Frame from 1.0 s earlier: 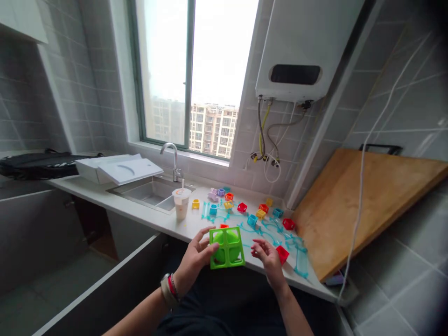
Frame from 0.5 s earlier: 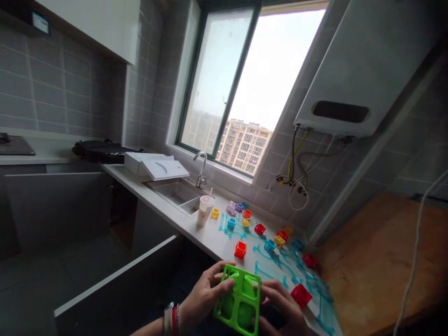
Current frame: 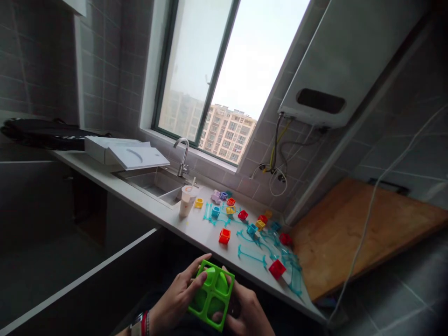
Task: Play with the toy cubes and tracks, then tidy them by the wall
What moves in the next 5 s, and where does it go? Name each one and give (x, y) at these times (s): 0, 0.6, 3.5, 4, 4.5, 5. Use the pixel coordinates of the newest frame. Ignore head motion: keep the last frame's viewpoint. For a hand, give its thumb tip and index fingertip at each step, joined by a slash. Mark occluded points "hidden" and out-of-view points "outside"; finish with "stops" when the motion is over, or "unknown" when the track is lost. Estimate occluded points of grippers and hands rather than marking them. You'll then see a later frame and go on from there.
green cube block assembly: (211, 295) (228, 274) (252, 200) stops
left hand: (207, 272)/(214, 256) (223, 288)/(225, 251) (253, 200)/(252, 196) (253, 197)/(254, 192) (246, 197)/(244, 199) (227, 217)/(226, 219)
right hand: (215, 318)/(219, 271) (231, 293)/(238, 257) unknown

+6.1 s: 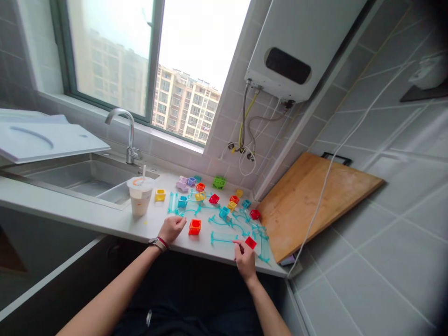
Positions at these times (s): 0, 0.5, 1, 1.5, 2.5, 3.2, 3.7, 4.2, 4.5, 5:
teal toy cube: (224, 213) (224, 213) (224, 212) (226, 211) (231, 207) (253, 195) (253, 195) (252, 198) stops
left hand: (188, 218)/(179, 228) (188, 220)/(179, 230) (188, 221)/(178, 229) (188, 220)/(178, 229) (188, 221)/(178, 229) (189, 222)/(179, 230) (188, 226)/(179, 233) stops
right hand: (237, 243)/(232, 243) (232, 213)/(232, 213) (226, 209)/(227, 206) (226, 215)/(228, 212) (228, 213)/(231, 204) (247, 196)/(249, 196) (251, 194)/(253, 194) (248, 200)/(252, 198) (248, 202)/(251, 199) (247, 204)/(251, 199)

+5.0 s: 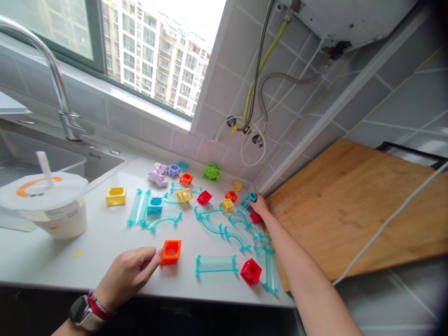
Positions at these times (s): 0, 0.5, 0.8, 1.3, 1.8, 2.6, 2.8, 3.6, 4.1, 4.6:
teal toy cube: (252, 198) (260, 193) (268, 259) outside outside outside outside outside outside hidden
teal toy cube: (246, 203) (251, 196) (255, 262) outside outside outside outside outside outside hidden
teal toy cube: (155, 205) (155, 205) (155, 205) (154, 203) (173, 218) outside outside outside outside outside
left hand: (159, 255)/(144, 271) (158, 250)/(136, 269) (156, 228)/(153, 229) (157, 207)/(161, 191) (182, 232)/(183, 211) outside outside outside outside unknown
right hand: (247, 202)/(252, 195) (251, 196)/(262, 188) (260, 270)/(270, 246) outside outside outside outside outside unknown

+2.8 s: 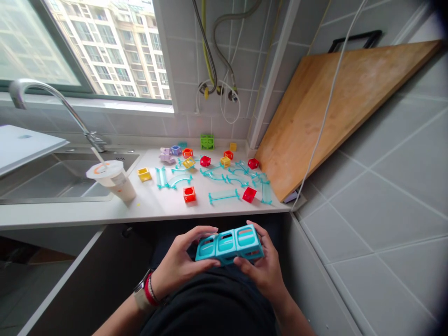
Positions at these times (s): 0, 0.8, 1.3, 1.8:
teal toy cube: (248, 242) (239, 237) (249, 251) (252, 272)
teal toy cube: (226, 246) (223, 246) (228, 253) (229, 269)
teal toy cube: (206, 248) (206, 255) (204, 259) (202, 274)
left hand: (218, 265)/(216, 231) (218, 260)/(217, 241) (219, 272)/(215, 239) (220, 300)/(214, 259)
right hand: (236, 262)/(248, 225) (231, 248)/(238, 223) (243, 273)/(242, 232) (236, 297)/(235, 259)

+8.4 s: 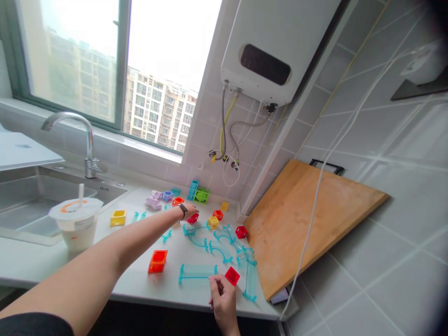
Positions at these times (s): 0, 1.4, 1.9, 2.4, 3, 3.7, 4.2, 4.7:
red toy cube: hidden (194, 204) (186, 276) (179, 288) (171, 298) (185, 320) stops
red toy cube: (232, 276) (232, 276) (232, 276) (232, 276) (232, 277) (214, 321) (206, 323) (202, 323)
right hand: (212, 278)/(208, 286) outside/(199, 308) unknown

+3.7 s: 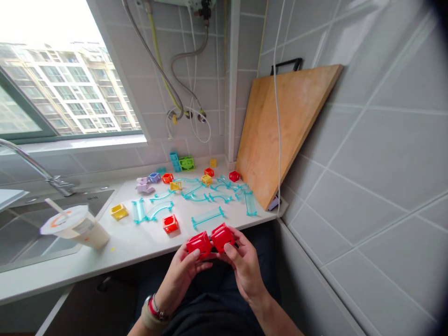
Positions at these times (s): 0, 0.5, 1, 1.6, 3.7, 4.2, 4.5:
red toy cube: (199, 246) (200, 248) (199, 248) (202, 260) hidden hidden hidden
red toy cube: (223, 238) (218, 241) (216, 242) (220, 258) hidden hidden hidden
left hand: (200, 249)/(204, 236) (204, 249)/(205, 239) (205, 250)/(206, 244) (203, 260)/(211, 248) unknown
right hand: (227, 246)/(227, 228) (222, 246)/(221, 229) (218, 246)/(219, 230) (210, 279)/(213, 246) (227, 174)/(228, 173) (232, 178)/(230, 177) unknown

